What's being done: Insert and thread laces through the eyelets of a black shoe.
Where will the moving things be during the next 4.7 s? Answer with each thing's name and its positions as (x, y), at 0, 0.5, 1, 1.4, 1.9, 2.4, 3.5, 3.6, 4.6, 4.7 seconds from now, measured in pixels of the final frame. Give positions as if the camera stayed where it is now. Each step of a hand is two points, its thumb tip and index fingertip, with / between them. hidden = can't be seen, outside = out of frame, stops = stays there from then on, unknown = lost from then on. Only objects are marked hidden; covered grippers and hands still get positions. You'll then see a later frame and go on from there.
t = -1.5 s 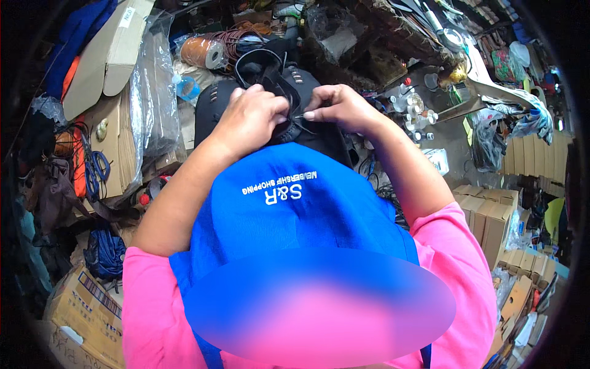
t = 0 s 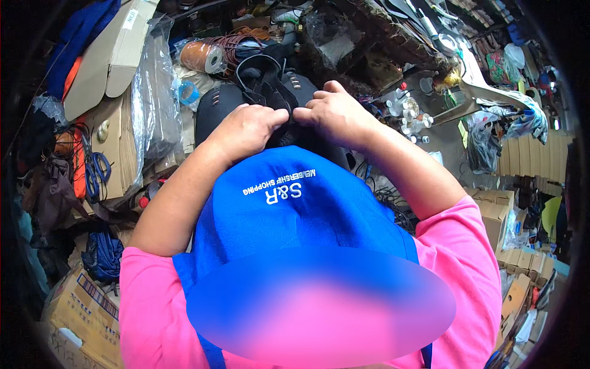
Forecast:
black shoelace: (289, 118) (288, 119) (276, 121) (290, 121) (295, 121) (296, 122) (288, 117) (289, 124) (286, 124) (285, 122)
left hand: (271, 126)/(276, 122) (158, 112)/(162, 118) (66, 142)/(73, 131) (270, 115)/(278, 99) (288, 119)/(291, 113) (290, 121)/(293, 114) (281, 120)/(286, 102) (279, 119)/(278, 94) (197, 68)/(207, 83) (204, 65)/(204, 75)
right hand: (315, 125)/(307, 121) (380, 74)/(373, 73) (400, 137)/(397, 131) (331, 112)/(327, 104) (314, 115)/(307, 109) (311, 122)/(308, 116) (303, 126)/(295, 120) (299, 124)/(295, 118) (379, 111)/(367, 103) (359, 103)/(357, 81)

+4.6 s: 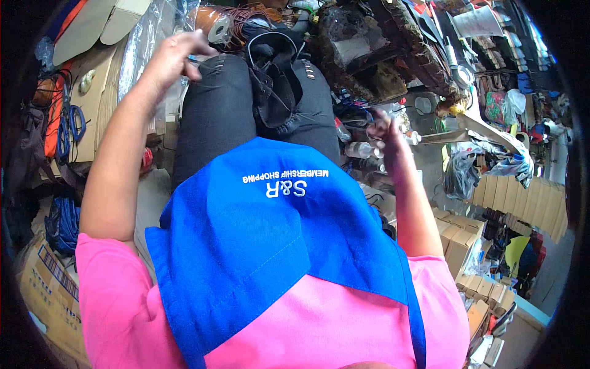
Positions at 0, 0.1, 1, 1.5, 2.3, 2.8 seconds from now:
left hand: (206, 31)/(211, 50) (213, 30)/(208, 41) (258, 54)/(247, 45) (285, 133)/(278, 116) (277, 95)/(300, 91) (277, 100)/(292, 93)
right hand: (382, 121)/(369, 110) (367, 110)/(368, 87) (296, 110)/(303, 115) (300, 114)/(318, 112) (327, 124)/(321, 112) (319, 120)/(313, 110)

